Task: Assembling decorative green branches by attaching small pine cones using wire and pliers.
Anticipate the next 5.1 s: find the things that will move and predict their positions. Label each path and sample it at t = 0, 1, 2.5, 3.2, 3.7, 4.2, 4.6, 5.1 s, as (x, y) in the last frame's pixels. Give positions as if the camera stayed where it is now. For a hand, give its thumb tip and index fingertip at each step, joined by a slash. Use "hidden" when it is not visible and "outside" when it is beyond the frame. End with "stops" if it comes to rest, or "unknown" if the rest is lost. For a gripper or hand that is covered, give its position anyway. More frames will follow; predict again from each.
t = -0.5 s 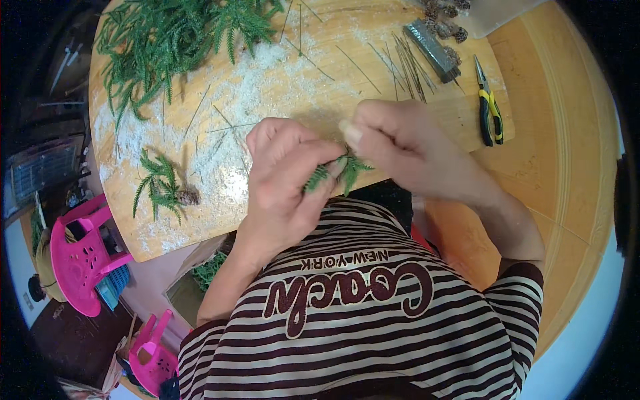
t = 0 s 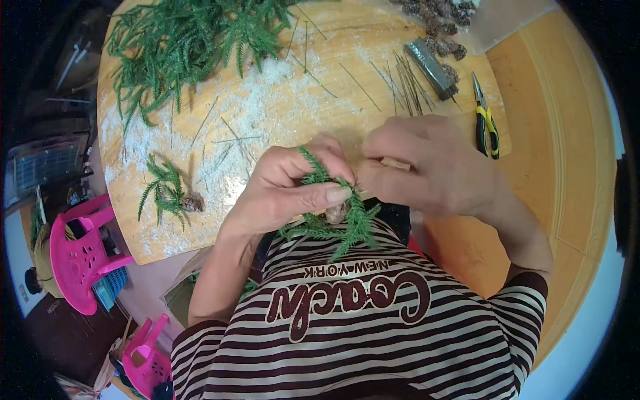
green sprig with wired pine cone: (336, 208) (358, 194) (369, 161) (387, 152) (334, 164) (300, 183) stops
yellow and black needle-nose pliers: (483, 117) (483, 117) (483, 117) (502, 113) (487, 122) (395, 165) (376, 180) (375, 176)
left hand: (344, 198)/(348, 186) (364, 182)/(365, 171) (377, 153)/(377, 143) (380, 131)/(377, 122) (326, 141)/(325, 128) (293, 157)/(298, 152) (288, 160)/(293, 157) (296, 158)/(300, 156)
right hand: (383, 185)/(365, 174) (408, 182)/(411, 166) (463, 140)/(469, 145) (502, 136)/(515, 127) (494, 154)/(495, 140) (400, 205)/(404, 187) (383, 228)/(379, 203) (385, 218)/(388, 202)

